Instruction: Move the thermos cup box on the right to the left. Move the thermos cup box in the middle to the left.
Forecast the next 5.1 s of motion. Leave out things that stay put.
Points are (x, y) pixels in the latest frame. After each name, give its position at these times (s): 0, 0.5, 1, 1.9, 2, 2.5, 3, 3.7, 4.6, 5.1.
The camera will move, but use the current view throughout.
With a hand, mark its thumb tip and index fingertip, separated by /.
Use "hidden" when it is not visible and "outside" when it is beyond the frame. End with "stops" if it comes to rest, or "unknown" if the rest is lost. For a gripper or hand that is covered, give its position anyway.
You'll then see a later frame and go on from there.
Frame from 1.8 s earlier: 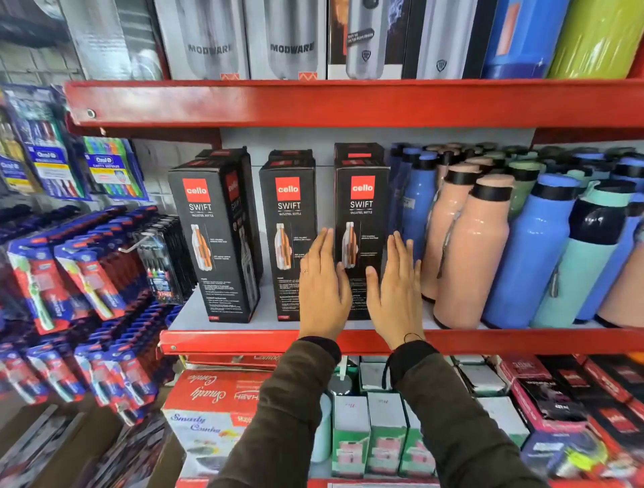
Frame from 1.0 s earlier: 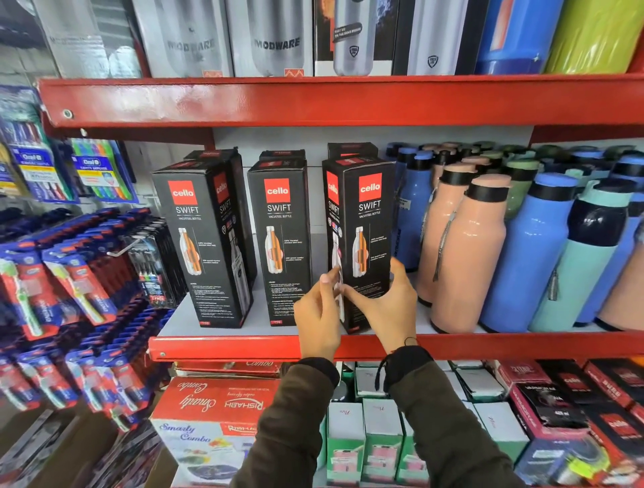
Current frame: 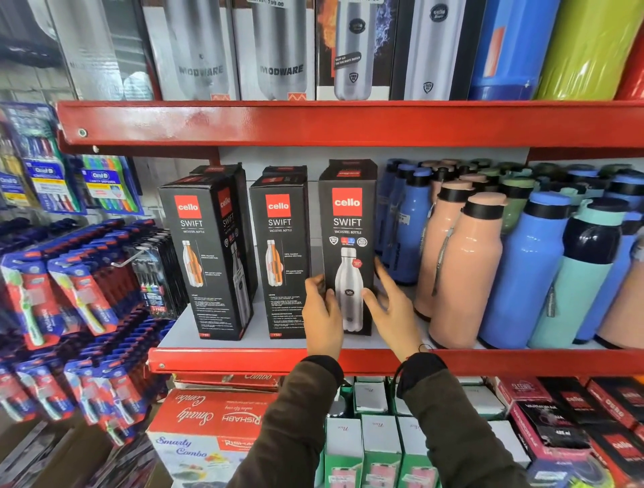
left hand: (328, 291)/(327, 280) (333, 295)/(329, 282) (333, 299)/(328, 277) (259, 286)/(263, 271) (254, 282)/(265, 271) (248, 289)/(258, 273) (249, 290)/(250, 276) (259, 299)/(256, 286) (257, 296)/(254, 284) (226, 287)/(219, 268)
right hand: (363, 293)/(373, 260) (368, 295)/(377, 265) (373, 295)/(382, 282) (277, 299)/(304, 278) (272, 302)/(297, 282) (262, 300)/(298, 272) (274, 307)/(310, 263) (297, 301)/(306, 270) (296, 300)/(304, 274) (270, 292)/(273, 276)

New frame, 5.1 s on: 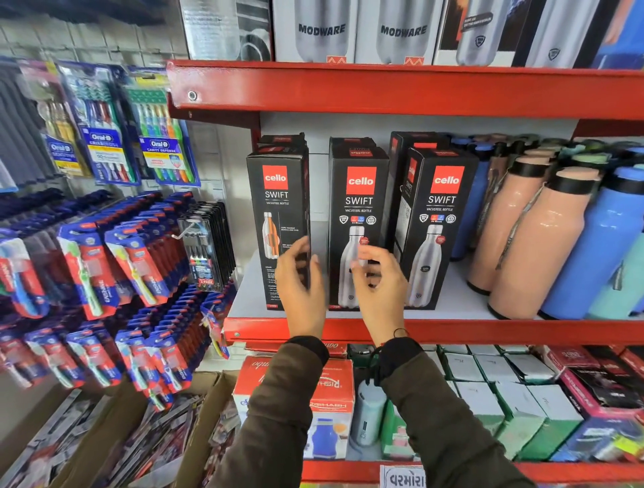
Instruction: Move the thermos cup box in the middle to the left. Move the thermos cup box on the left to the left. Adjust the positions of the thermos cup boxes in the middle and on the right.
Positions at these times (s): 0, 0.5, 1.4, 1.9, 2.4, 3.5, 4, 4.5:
left hand: (313, 259)/(305, 240) (250, 254)/(264, 242) (251, 252)/(258, 242) (254, 261)/(258, 245) (256, 263)/(258, 250) (253, 281)/(252, 267) (328, 278)/(325, 253) (330, 273)/(328, 262)
right hand: (357, 264)/(359, 248) (296, 277)/(304, 257) (274, 277)/(299, 244) (296, 274)/(303, 247) (299, 269)/(304, 249) (314, 281)/(317, 260) (369, 275)/(380, 257) (371, 275)/(376, 264)

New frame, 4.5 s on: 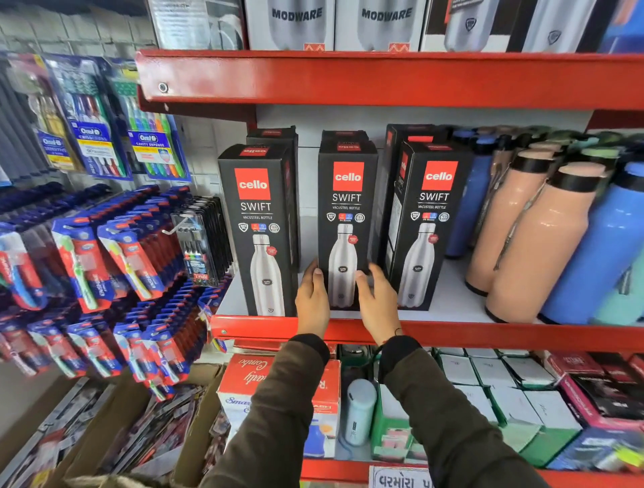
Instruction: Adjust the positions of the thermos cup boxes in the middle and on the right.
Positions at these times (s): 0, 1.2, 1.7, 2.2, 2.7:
left hand: (318, 271)/(317, 260) (317, 292)/(315, 273) (405, 281)/(389, 257) (392, 274)/(396, 272) (395, 288)/(401, 291)
right hand: (360, 274)/(367, 263) (392, 290)/(390, 280) (434, 280)/(446, 265) (435, 281)/(433, 270) (441, 294)/(437, 283)

